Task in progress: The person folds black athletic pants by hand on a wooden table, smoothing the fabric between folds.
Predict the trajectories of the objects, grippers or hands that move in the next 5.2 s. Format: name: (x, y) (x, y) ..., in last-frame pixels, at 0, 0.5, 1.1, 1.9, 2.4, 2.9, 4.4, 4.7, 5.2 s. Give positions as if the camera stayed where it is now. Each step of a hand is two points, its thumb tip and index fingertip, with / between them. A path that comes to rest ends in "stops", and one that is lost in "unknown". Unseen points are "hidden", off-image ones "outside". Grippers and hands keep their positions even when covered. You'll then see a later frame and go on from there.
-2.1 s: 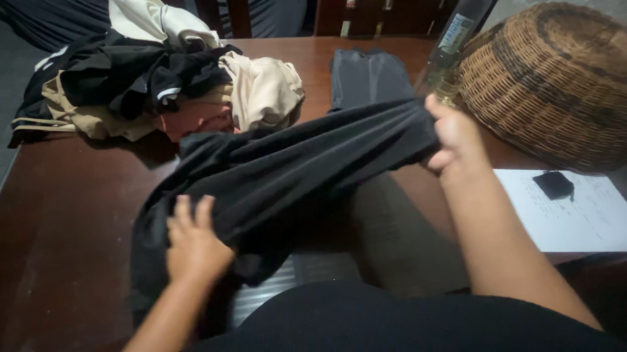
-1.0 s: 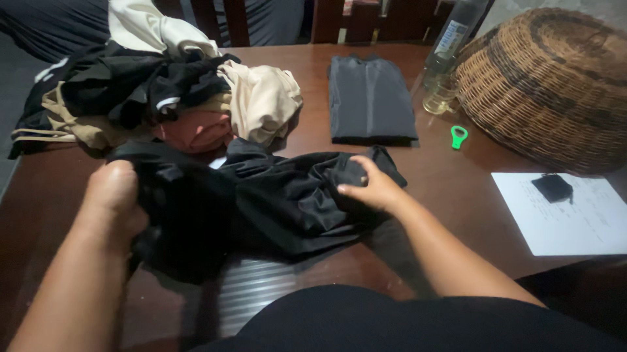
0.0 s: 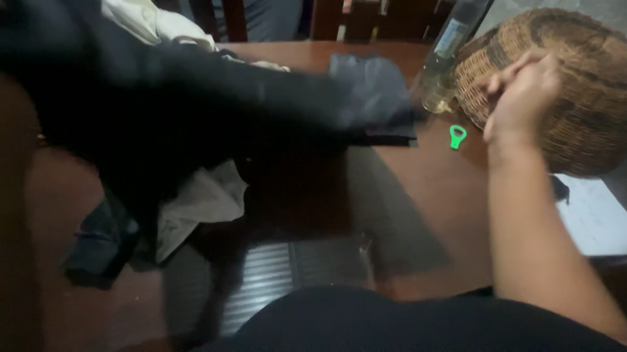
black satiny athletic garment: (186, 127) (239, 180) (258, 222) (286, 233) (272, 223) (256, 221) (278, 197) (281, 203) (276, 202)
left hand: (117, 73)/(126, 51) (175, 250)/(199, 227) (208, 321)/(237, 297) (204, 196)/(182, 165) (133, 81)/(115, 58) (189, 88)/(170, 62) (201, 154)/(207, 165) (181, 168)/(167, 161) (104, 193)/(100, 227)
right hand: (557, 55)/(518, 68) (346, 214)/(343, 202) (407, 231)/(406, 234) (362, 181)/(368, 152) (378, 143)/(393, 145) (313, 184)/(290, 151) (397, 194)/(408, 191) (423, 215)/(431, 208) (428, 220)/(437, 215)

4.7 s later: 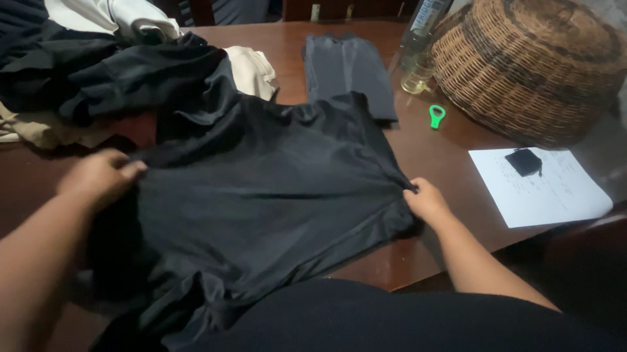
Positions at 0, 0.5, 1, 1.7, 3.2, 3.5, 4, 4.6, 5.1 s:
black satiny athletic garment: (260, 196) (255, 195) (257, 202) (274, 187) (246, 194) (249, 198) (255, 196) stops
left hand: (142, 168)/(124, 161) (52, 206)/(54, 244) (126, 180)/(133, 181) (225, 213)/(212, 206) (251, 301)/(244, 267) (216, 313)/(214, 308) (244, 227)/(239, 217) (219, 235)/(197, 210) (230, 236)/(220, 206)
right hand: (403, 194)/(411, 185) (409, 197)/(417, 192) (343, 174)/(351, 151) (254, 227)/(250, 218) (337, 276)/(331, 252) (385, 261)/(370, 242) (304, 224)/(298, 198) (384, 167)/(402, 153) (366, 164)/(369, 145)

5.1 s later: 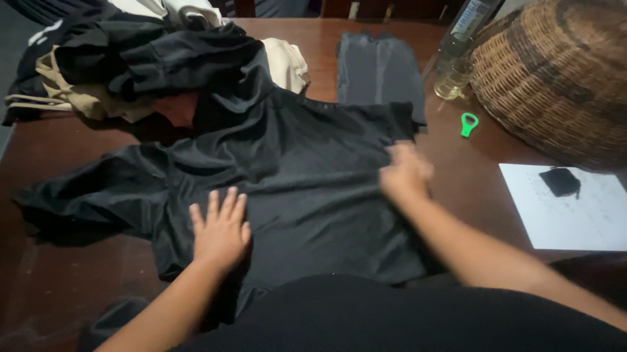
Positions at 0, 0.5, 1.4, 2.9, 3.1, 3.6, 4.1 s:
black satiny athletic garment: (279, 191) (277, 194) (273, 196) (274, 169) (274, 170) (268, 199) (269, 199)
left hand: (249, 226)/(242, 196) (261, 216)/(252, 185) (192, 346)/(215, 323) (183, 154)/(184, 155) (175, 180)/(161, 186) (164, 225)/(152, 224) (169, 226)/(155, 226)
right hand: (388, 168)/(393, 149) (363, 200)/(370, 176) (387, 292)/(383, 286) (448, 152)/(435, 156) (420, 175)/(418, 177) (427, 186)/(433, 186) (434, 204)/(440, 205)

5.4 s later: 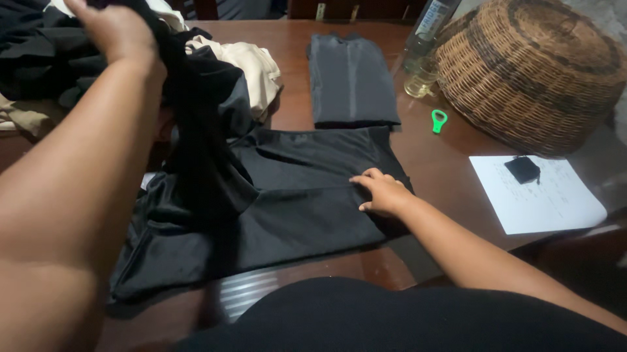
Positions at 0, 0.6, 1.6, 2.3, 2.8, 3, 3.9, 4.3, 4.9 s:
left hand: (84, 10)/(107, 5) (197, 180)/(168, 187) (277, 234)/(276, 204) (176, 227)/(144, 213) (166, 226)/(136, 217) (162, 222)/(143, 226) (139, 244)/(127, 254) stops
right hand: (362, 212)/(353, 179) (363, 210)/(366, 183) (333, 216)/(331, 189) (400, 196)/(411, 180) (403, 188)/(409, 174) (405, 191)/(415, 171) (405, 190)/(409, 172) (404, 190)/(410, 171) (407, 191)/(417, 172)

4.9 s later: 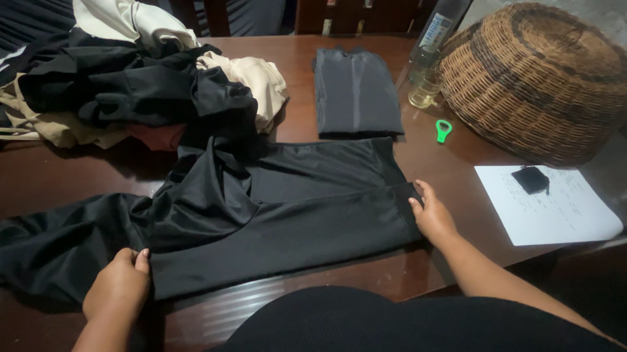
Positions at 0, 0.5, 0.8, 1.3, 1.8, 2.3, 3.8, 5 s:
black satiny athletic garment: (255, 215) (252, 219) (252, 222) (246, 218) (249, 213) (261, 217) (240, 224) (236, 222)
left hand: (144, 250)/(136, 263) (143, 261)/(135, 272) (143, 267)/(133, 279) (283, 245)/(289, 220) (281, 248)/(280, 218) (251, 210)/(253, 192) (225, 148)/(242, 137) (189, 111)/(200, 116)
right hand: (411, 200)/(420, 182) (421, 202)/(429, 189) (419, 202)/(427, 188) (305, 233)/(302, 203) (356, 212)/(361, 186) (307, 244)/(302, 216) (265, 165)/(250, 178) (271, 133)/(261, 125)

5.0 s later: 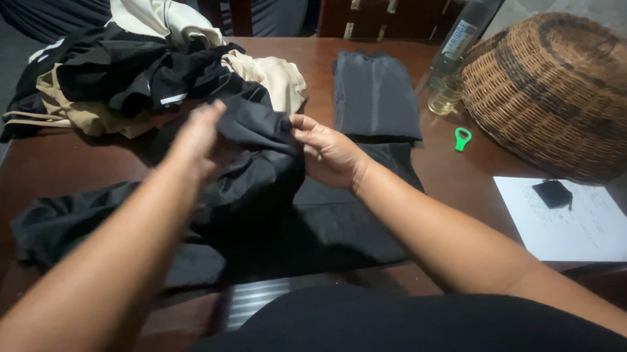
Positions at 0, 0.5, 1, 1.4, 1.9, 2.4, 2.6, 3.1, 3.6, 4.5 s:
black satiny athletic garment: (255, 215) (255, 216) (256, 217) (256, 220) (264, 232) (261, 211) stops
right hand: (295, 130)/(286, 122) (244, 77)/(242, 8) (236, 31)/(215, 24) (261, 21)/outside (308, 63)/(289, 75) (408, 79)/(373, 72) (421, 67)/(384, 64) (429, 54)/(394, 50) (471, 73)/(448, 59) (442, 70)/(412, 64)

